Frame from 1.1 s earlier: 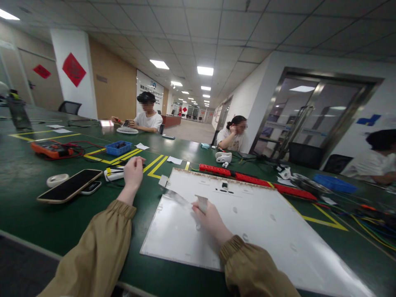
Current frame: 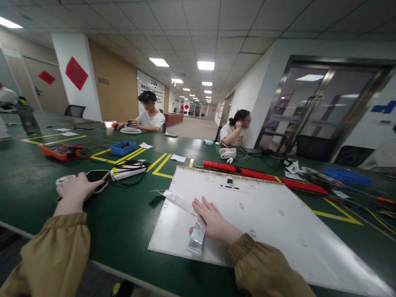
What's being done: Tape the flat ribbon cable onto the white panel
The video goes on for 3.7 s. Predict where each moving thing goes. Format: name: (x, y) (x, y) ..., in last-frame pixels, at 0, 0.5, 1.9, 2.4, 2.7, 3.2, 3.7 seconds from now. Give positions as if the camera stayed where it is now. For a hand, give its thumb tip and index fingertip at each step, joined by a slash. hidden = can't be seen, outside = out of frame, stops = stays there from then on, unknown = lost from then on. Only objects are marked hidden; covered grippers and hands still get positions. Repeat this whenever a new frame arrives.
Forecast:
smartphone in a beige case: (88, 181) (93, 169) (104, 159) (103, 158) (103, 159) (104, 167) (103, 174)
left hand: (105, 179)/(84, 179) (109, 171)/(87, 157) (126, 168)/(105, 151) (126, 167)/(104, 154) (127, 168)/(103, 150) (117, 171)/(103, 159) (115, 174)/(96, 167)
right hand: (191, 230)/(192, 203) (190, 229)/(193, 203) (192, 221)/(195, 200) (194, 222)/(195, 201) (197, 221)/(196, 200) (192, 220)/(194, 200) (190, 223)/(193, 202)

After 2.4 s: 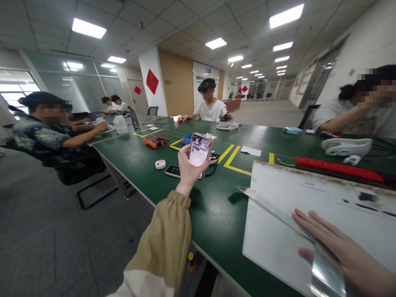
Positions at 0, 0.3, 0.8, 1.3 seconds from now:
smartphone in a beige case: (199, 151) (200, 152) (191, 158) (187, 164)
left hand: (207, 160)/(191, 146) (209, 161)/(190, 143) (196, 162)/(185, 150) (193, 165)/(178, 157)

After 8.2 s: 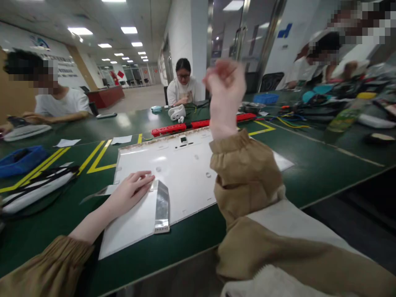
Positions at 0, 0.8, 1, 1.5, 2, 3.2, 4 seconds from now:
left hand: (150, 186)/(158, 177) (148, 178)/(151, 186) (147, 178)/(148, 184) (143, 174)/(148, 176) (137, 170)/(144, 171) (130, 174)/(137, 178) (107, 163)/(112, 166)
right hand: (201, 80)/(203, 73) (148, 176)/(148, 173) (147, 175)/(148, 172) (145, 173)/(146, 172) (144, 174)/(136, 171) (141, 183)/(132, 181) (159, 185)/(152, 176)

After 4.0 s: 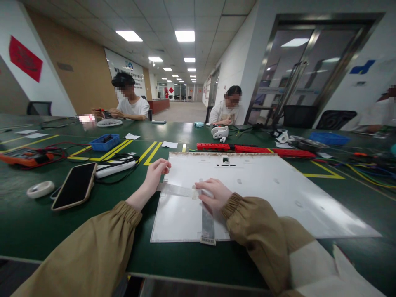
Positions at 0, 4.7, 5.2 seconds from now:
silver flat ribbon cable: (191, 193) (217, 151) (232, 164)
right hand: (201, 196)/(195, 186) (201, 160)/(205, 157) (201, 162)/(201, 165)

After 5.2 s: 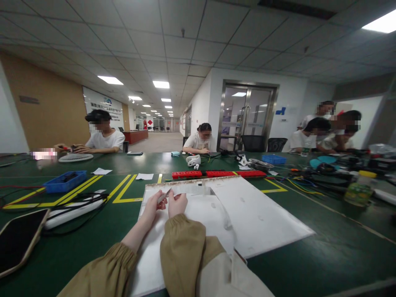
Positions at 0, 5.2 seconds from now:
silver flat ribbon cable: (197, 190) (200, 210)
right hand: (172, 191)/(173, 194) (164, 192)/(160, 205)

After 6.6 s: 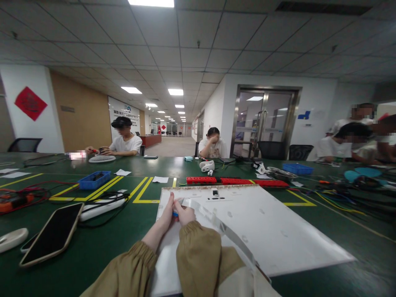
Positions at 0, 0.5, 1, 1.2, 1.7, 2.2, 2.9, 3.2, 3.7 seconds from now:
silver flat ribbon cable: (215, 220) (216, 217) (216, 217) (216, 217) (216, 216) (214, 215) (203, 205) (207, 213) hidden
small blue piece: (175, 214) (176, 215) (175, 216) (174, 216) (173, 217) (173, 218) (160, 209) (150, 208) hidden

